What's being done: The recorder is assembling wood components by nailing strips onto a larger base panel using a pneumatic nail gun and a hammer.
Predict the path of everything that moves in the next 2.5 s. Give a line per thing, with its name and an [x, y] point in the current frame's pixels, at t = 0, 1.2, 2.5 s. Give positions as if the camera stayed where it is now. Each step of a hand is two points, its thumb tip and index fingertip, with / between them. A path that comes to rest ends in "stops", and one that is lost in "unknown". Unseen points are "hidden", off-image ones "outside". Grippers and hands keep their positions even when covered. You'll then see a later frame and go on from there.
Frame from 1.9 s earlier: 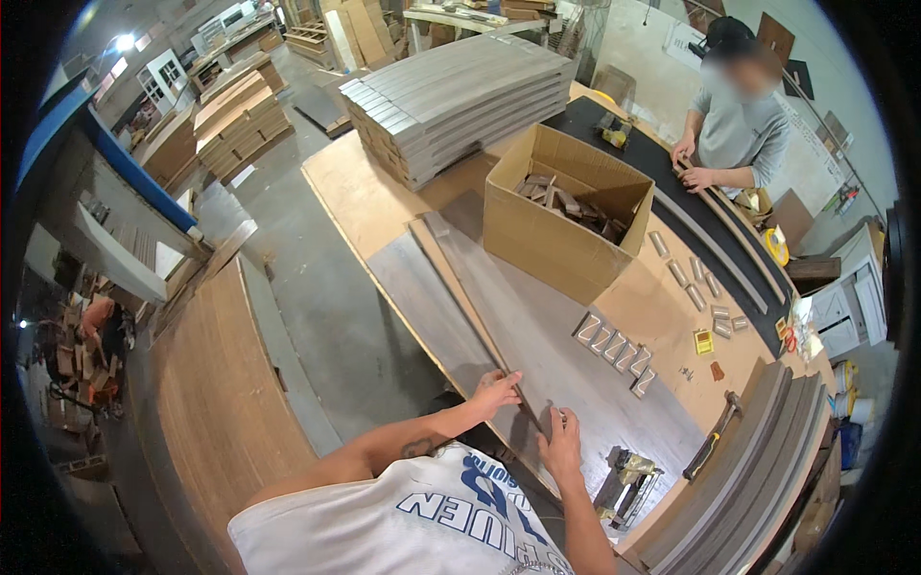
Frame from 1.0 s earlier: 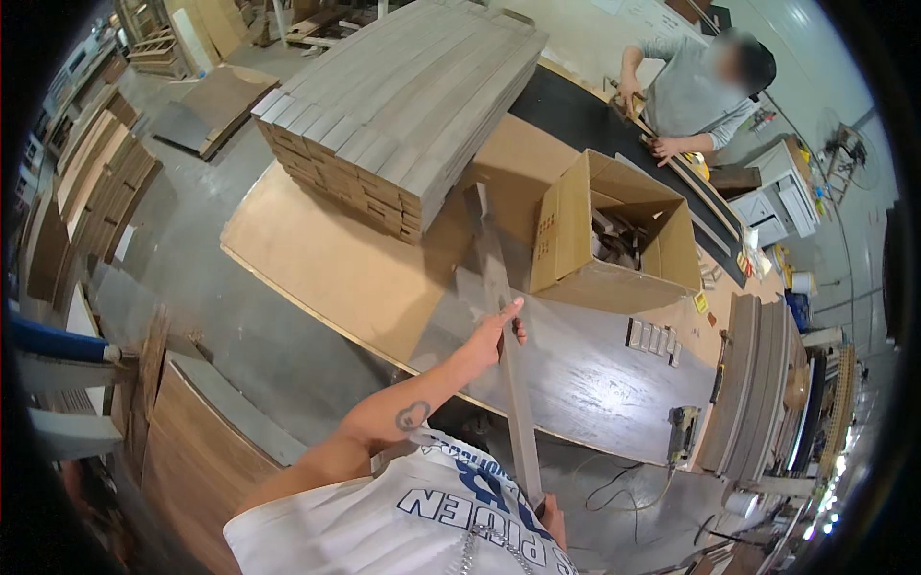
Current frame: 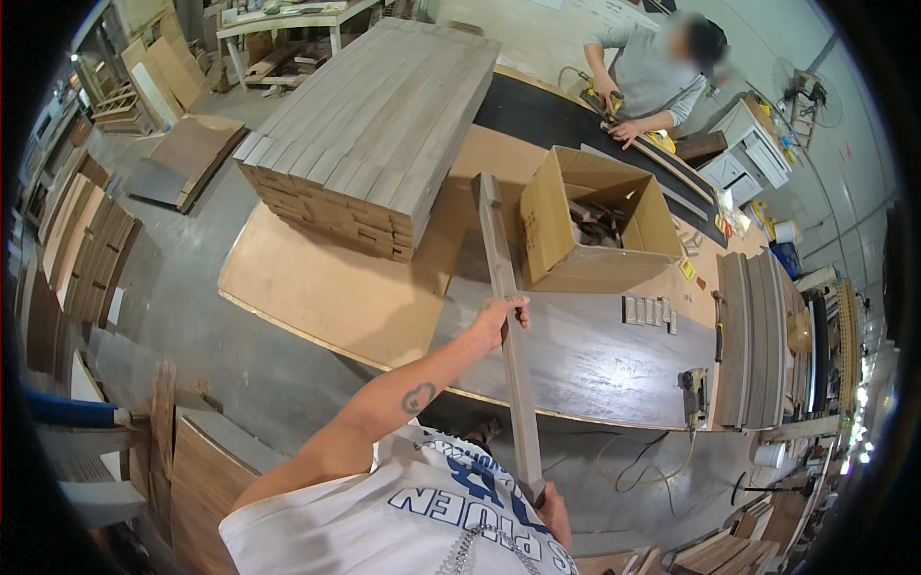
long grey wood strip assembly with end blocks: [514, 333] [453, 163] [460, 167]
left hand: [525, 297]/[522, 303] [383, 308]/[373, 290] [417, 273]/[418, 263]
right hand: [518, 499]/[537, 491] [425, 253]/[433, 255] [425, 262]/[420, 258]

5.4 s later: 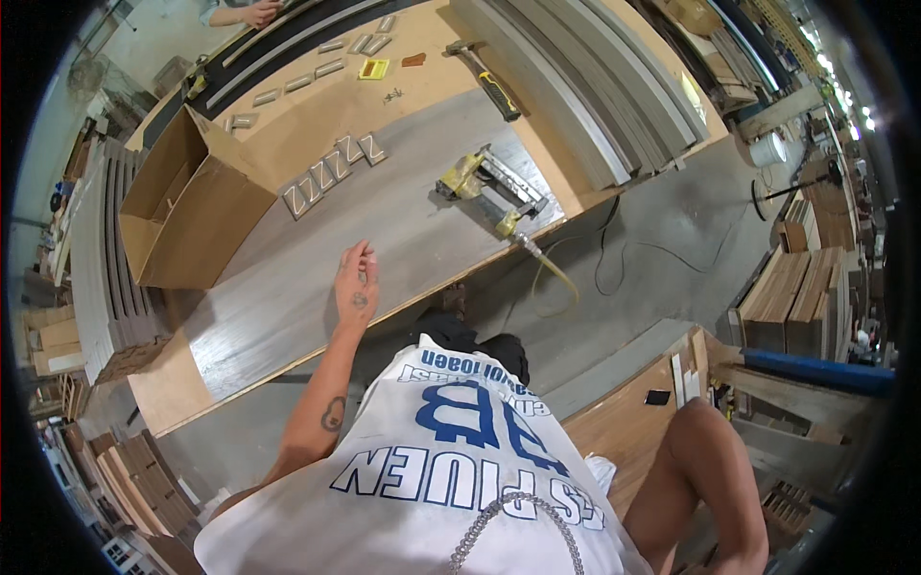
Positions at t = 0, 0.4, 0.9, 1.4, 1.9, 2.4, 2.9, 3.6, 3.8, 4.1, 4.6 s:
long grey strip with tan face: [551, 95] [582, 97] [562, 82] [580, 117] [536, 188] [359, 322] [345, 302] [352, 282] [347, 286] [350, 280] [365, 262]
long grey strip with tan face: [547, 101] [579, 101] [562, 85] [585, 116] [547, 178] [347, 313] [325, 289] [327, 247] stops
yellow pneumatic nail gun: [486, 190] [486, 190] [486, 190] [486, 190] [486, 190] [486, 190] [520, 171] [532, 172] stops
left hand: [375, 259]/[368, 242] [421, 232]/[414, 219] [505, 226]/[500, 217] [602, 164]/[612, 180] [537, 169]/[551, 167] [307, 327]/[313, 320] [295, 298]/[304, 296] [314, 293]/[333, 303] [258, 320]/[246, 323] [243, 334]/[229, 332] [237, 326]/[223, 323]
right hand: outside [623, 193]/[650, 190] [613, 195]/[633, 192] [633, 256]/[652, 250] [667, 334]/[668, 321] [546, 234]/[547, 226] [516, 201]/[530, 181] [481, 233]/[483, 205] [487, 226]/[495, 195] [485, 223]/[496, 183] [493, 195]/[505, 172]

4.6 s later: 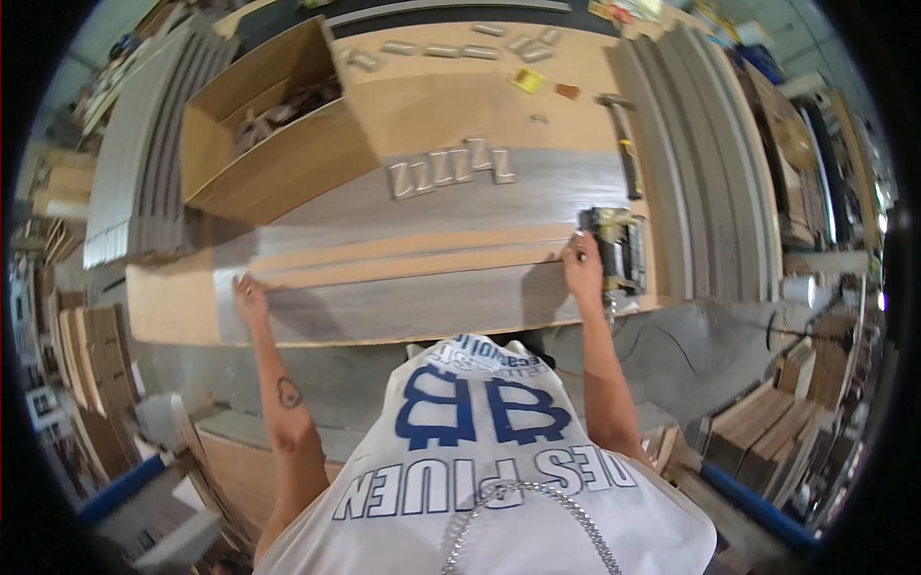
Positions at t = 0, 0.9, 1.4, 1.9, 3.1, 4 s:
long grey strip with tan face: [413, 266] [392, 286] [384, 285] [400, 285] [418, 293] [411, 293]
small grey block with glue zigzag: [502, 165] [502, 165] [500, 165] [565, 249] [556, 276] [553, 276]
left hand: [252, 286]/[237, 278] [372, 282]/[354, 257] [484, 292]/[489, 276] [515, 292]/[517, 261] [505, 297]/[507, 269] [503, 298]/[503, 267]
right hand: [567, 251]/[584, 232] [548, 270]/[561, 243] [498, 194]/[525, 163] [567, 276]/[602, 245] [543, 295]/[552, 246] [544, 291]/[545, 244]

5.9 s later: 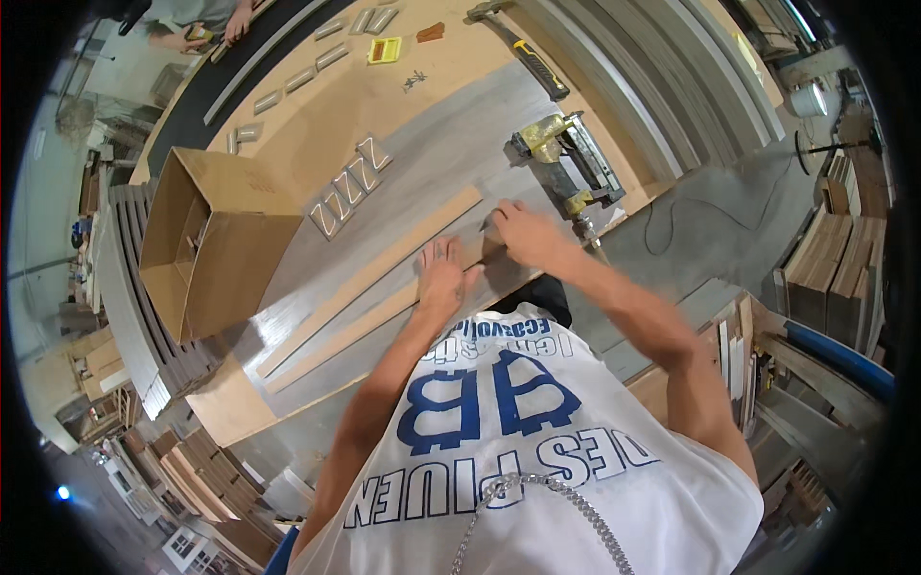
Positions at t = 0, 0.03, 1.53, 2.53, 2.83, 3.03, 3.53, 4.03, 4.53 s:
yellow pneumatic nail gun: [566, 162] [566, 162] [566, 162] [566, 162] [567, 154] [591, 209] [552, 258] [547, 258] [540, 249]
small grey block with glue zigzag: [492, 239] [494, 238] [504, 241] [502, 238] [504, 239] [508, 239] [510, 248] stops
left hand: [475, 266]/[460, 234] [474, 266]/[459, 233] [494, 256]/[484, 216] [503, 251]/[488, 214] [506, 251]/[490, 216] [508, 250]/[491, 217] [500, 255]/[492, 216] [504, 256]/[494, 215] [508, 256]/[495, 216]
right hand: [511, 242]/[499, 219] [512, 245]/[497, 216] [508, 250]/[514, 223] [532, 249]/[541, 211] [556, 176]/[580, 139] [587, 218]/[587, 209] [548, 264]/[552, 260] [538, 266]/[556, 263] [529, 256]/[544, 254]

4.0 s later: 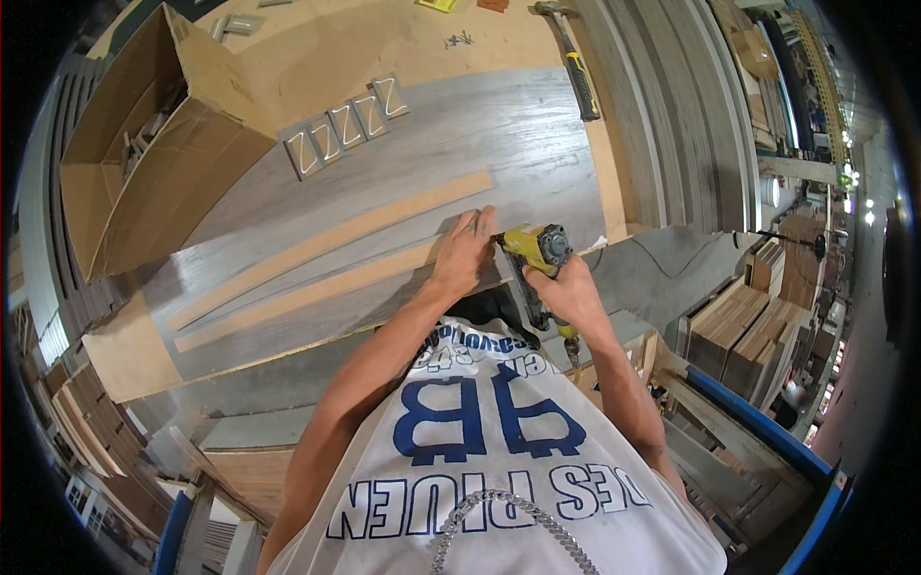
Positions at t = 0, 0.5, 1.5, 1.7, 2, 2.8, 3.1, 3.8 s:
yellow pneumatic nail gun: [537, 266] [537, 256] [505, 280] [504, 277] [504, 277] [520, 253] [567, 206] [569, 209]
small grey block with glue zigzag: [494, 244] [496, 242] [503, 228] stops
left hand: [486, 250]/[492, 208] [489, 251]/[492, 208] [458, 260]/[455, 225] [451, 258]/[452, 224] [454, 260]/[454, 225] [462, 258]/[455, 226] [407, 240]/[390, 217] [391, 235]/[374, 205]
right hand: [530, 272]/[542, 272] [528, 261]/[535, 262] [501, 291]/[512, 287] [498, 289]/[510, 288] [496, 288]/[510, 289] [513, 264]/[525, 261] [530, 225]/[543, 205] [420, 108]/[436, 82]

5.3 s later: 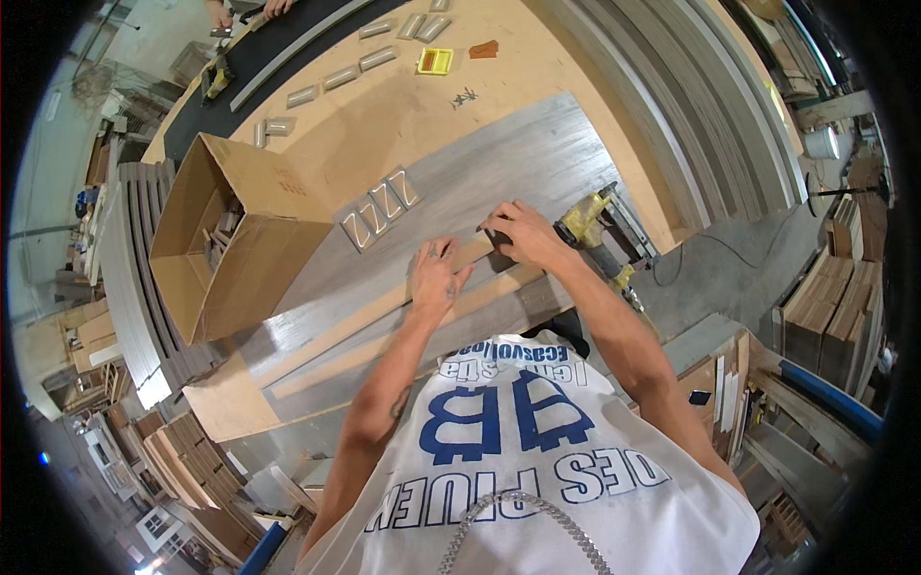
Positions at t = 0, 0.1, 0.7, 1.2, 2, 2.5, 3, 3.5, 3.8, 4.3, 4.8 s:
yellow pneumatic nail gun: [603, 236] [603, 236] [603, 236] [603, 236] [603, 236] [603, 236] [603, 236] [603, 236] [603, 236] [610, 222] [535, 257]
left hand: [472, 268]/[455, 243] [472, 269]/[456, 243] [468, 268]/[452, 241] [468, 269]/[452, 244] [487, 265]/[466, 219] [479, 263]/[463, 219] [479, 265]/[464, 217] [476, 265]/[470, 217] [484, 259]/[470, 216] [492, 253]/[475, 219] [493, 253]/[478, 215]
right hand: [506, 249]/[487, 228] [506, 249]/[486, 229] [503, 251]/[485, 230] [505, 247]/[486, 225] [507, 254]/[501, 214] [498, 257]/[493, 219] [498, 261]/[493, 222] [495, 259]/[500, 221] [506, 249]/[513, 210] [590, 230]/[610, 207] [529, 262]/[544, 268]

